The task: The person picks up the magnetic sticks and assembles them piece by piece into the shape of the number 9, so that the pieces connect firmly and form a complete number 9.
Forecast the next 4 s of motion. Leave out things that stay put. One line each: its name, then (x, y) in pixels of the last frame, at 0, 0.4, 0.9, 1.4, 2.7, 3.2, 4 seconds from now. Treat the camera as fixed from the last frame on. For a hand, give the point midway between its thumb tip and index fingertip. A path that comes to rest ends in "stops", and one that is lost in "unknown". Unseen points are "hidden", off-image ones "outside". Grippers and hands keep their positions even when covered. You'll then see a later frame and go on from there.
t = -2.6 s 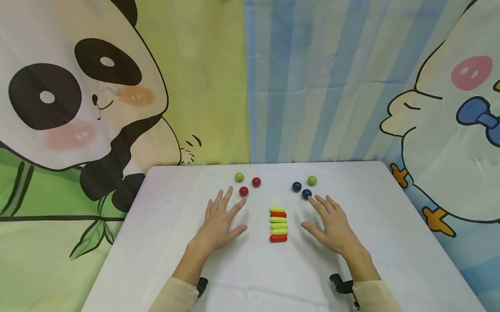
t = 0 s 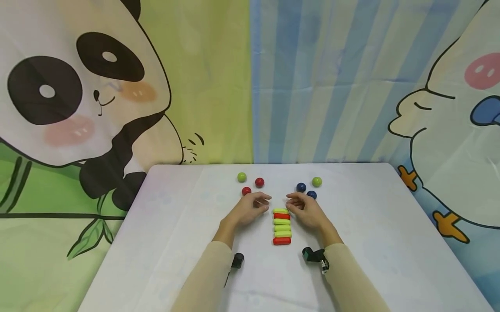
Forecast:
yellow-green magnetic stick: (281, 211) (281, 211) (279, 210) (277, 208) (275, 198) stops

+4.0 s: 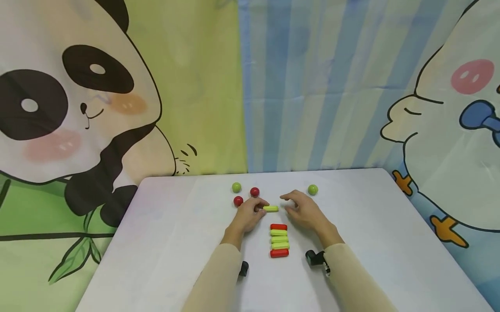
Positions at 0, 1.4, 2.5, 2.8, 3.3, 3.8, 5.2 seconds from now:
dark blue magnetic ball: hidden (307, 205) (294, 208) (291, 205) (284, 207) stops
right hand: (282, 205) (305, 207) (290, 209) (287, 207) (281, 208) (281, 209) (279, 212)

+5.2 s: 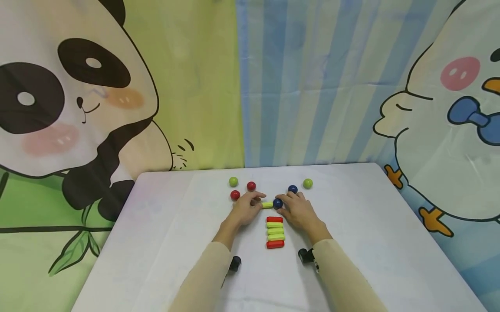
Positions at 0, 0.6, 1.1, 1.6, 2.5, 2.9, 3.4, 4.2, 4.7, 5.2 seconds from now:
red magnetic ball: (235, 195) (235, 195) (235, 195) (235, 196) (237, 201) (246, 203) (248, 205) (254, 206) stops
left hand: (261, 201) (253, 197) (241, 198) (237, 197) (240, 201) (247, 204) (249, 205) (253, 206) stops

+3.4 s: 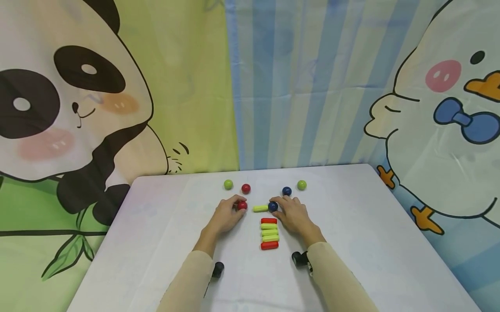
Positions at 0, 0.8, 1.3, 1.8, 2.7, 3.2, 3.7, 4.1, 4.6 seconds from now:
red magnetic ball: (242, 206) (249, 207) (249, 205) (249, 205) (252, 203) stops
left hand: (244, 206) (248, 208) (249, 206) (248, 205) (247, 204) (253, 208) (264, 215) (267, 218) (268, 219)

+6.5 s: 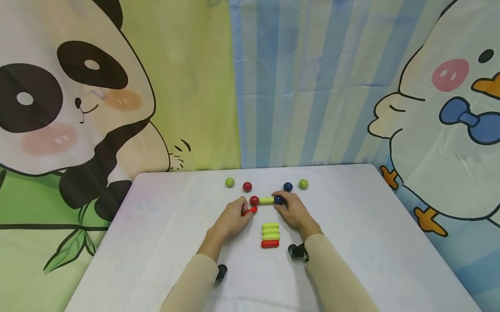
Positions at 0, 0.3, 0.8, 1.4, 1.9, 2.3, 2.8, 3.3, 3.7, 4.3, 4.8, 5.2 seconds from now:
red magnetic ball: (248, 186) (248, 186) (248, 186) (248, 186) (248, 186) (248, 186) (248, 186) (248, 186) (247, 186) (247, 189) (242, 193) (241, 199)
left hand: (247, 213) (245, 212) (245, 211) (253, 212) (254, 211) (253, 211) (253, 210) (248, 197) (245, 189) (245, 191) (243, 194) (241, 199)

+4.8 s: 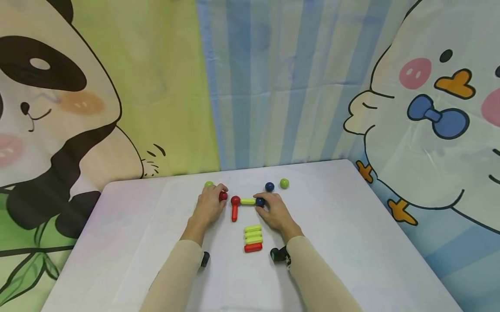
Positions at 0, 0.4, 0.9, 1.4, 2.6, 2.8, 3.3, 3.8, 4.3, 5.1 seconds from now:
red magnetic ball: (223, 196) (222, 203) (221, 211) (224, 217) (233, 223) stops
left hand: (224, 197) (222, 203) (222, 212) (223, 217) (230, 223) (232, 223) (234, 222) (233, 221) (235, 220) (235, 217)
right hand: (253, 203) (253, 202) (247, 200) (232, 207) (234, 208) (234, 208) (247, 200) (260, 199) (258, 197) (256, 195)

